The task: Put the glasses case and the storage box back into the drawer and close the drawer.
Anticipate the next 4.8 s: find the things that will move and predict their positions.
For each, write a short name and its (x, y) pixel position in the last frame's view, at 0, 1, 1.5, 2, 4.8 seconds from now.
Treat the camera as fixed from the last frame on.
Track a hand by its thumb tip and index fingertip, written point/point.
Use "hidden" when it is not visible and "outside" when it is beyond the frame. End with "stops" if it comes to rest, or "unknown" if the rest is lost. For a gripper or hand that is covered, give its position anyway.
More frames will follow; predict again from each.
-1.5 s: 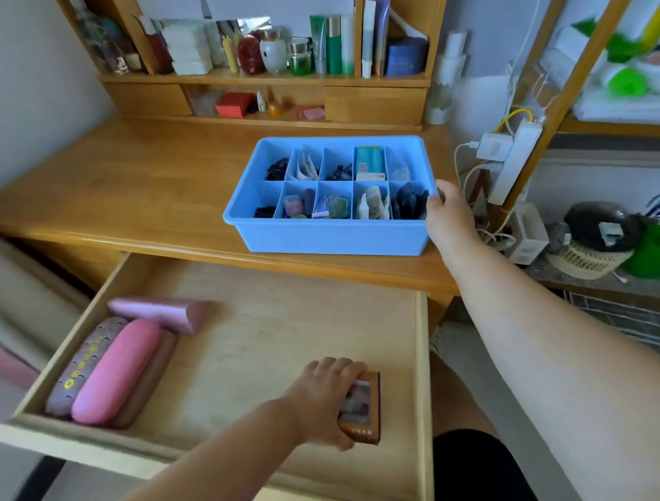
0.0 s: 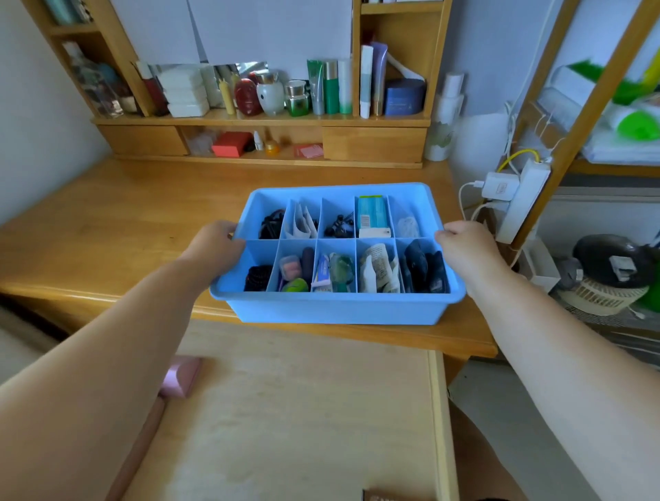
blue divided storage box: (338, 253) (304, 427) (321, 401) (324, 431) hidden
left hand: (237, 239)/(250, 236) (204, 390)/(218, 374) (234, 371)/(230, 346) (205, 478)/(209, 444) (117, 284)/(155, 306)
right hand: (441, 233)/(438, 249) (417, 408)/(416, 417) (426, 406)/(421, 372) outside (420, 318)/(405, 339)

